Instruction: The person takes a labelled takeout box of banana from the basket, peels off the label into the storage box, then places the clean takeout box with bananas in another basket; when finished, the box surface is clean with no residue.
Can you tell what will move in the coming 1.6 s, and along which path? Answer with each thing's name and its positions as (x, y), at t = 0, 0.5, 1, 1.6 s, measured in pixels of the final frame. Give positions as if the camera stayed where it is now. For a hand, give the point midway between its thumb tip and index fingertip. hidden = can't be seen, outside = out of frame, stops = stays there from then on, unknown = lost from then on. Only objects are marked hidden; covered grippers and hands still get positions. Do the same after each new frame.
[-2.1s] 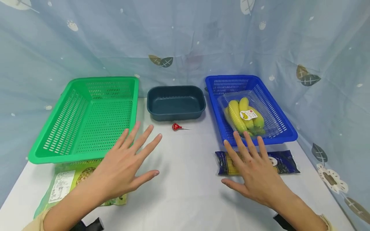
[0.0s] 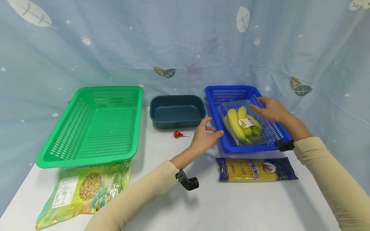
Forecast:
white banana label sticker: (246, 123) (246, 123) (239, 123) (241, 117)
right hand: (255, 102) (253, 104) (249, 108) (255, 102)

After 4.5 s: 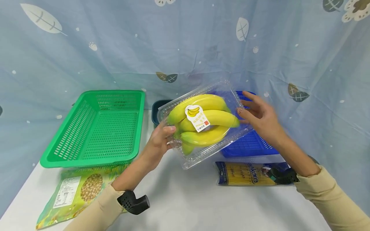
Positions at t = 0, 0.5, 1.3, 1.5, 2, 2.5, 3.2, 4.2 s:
clear plastic box of bananas: (204, 122) (195, 131) (183, 152) (182, 160) (179, 166) stops
white banana label sticker: (197, 118) (190, 124) (177, 144) (175, 153) (173, 158) (172, 154) stops
left hand: (173, 123) (158, 124) (148, 148) (149, 155) (150, 162) (151, 158) stops
right hand: (241, 101) (227, 120) (215, 146) (210, 154) (208, 154) (203, 152) (194, 145) (167, 147)

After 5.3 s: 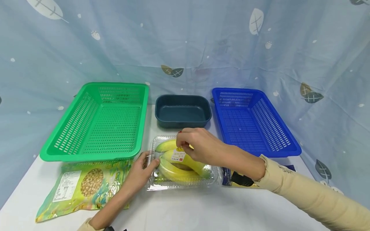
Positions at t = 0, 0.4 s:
white banana label sticker: (179, 155) (189, 154)
right hand: (180, 149) (191, 151)

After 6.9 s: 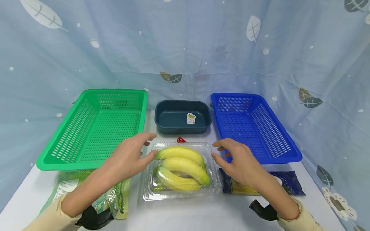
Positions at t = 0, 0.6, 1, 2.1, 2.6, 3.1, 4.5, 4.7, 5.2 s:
clear plastic box of bananas: (180, 170) (180, 170) (181, 170) (187, 172) (187, 169) (177, 164) (118, 128) (111, 123) (106, 116)
left hand: (154, 145) (150, 169) (150, 157) (155, 151) (153, 149) (140, 154) (78, 139) (72, 133) (63, 126)
right hand: (211, 153) (215, 173) (215, 170) (220, 174) (227, 172) (219, 156) (154, 102) (148, 96) (136, 88)

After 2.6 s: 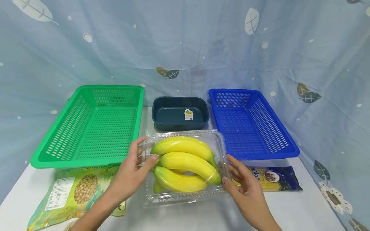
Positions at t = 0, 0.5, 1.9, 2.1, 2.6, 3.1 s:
clear plastic box of bananas: (184, 166) (174, 161) (113, 125) (106, 120) (101, 113) hidden
left hand: (149, 146) (136, 151) (72, 136) (66, 130) (57, 124) unknown
right hand: (224, 168) (216, 153) (150, 98) (144, 92) (132, 85) unknown

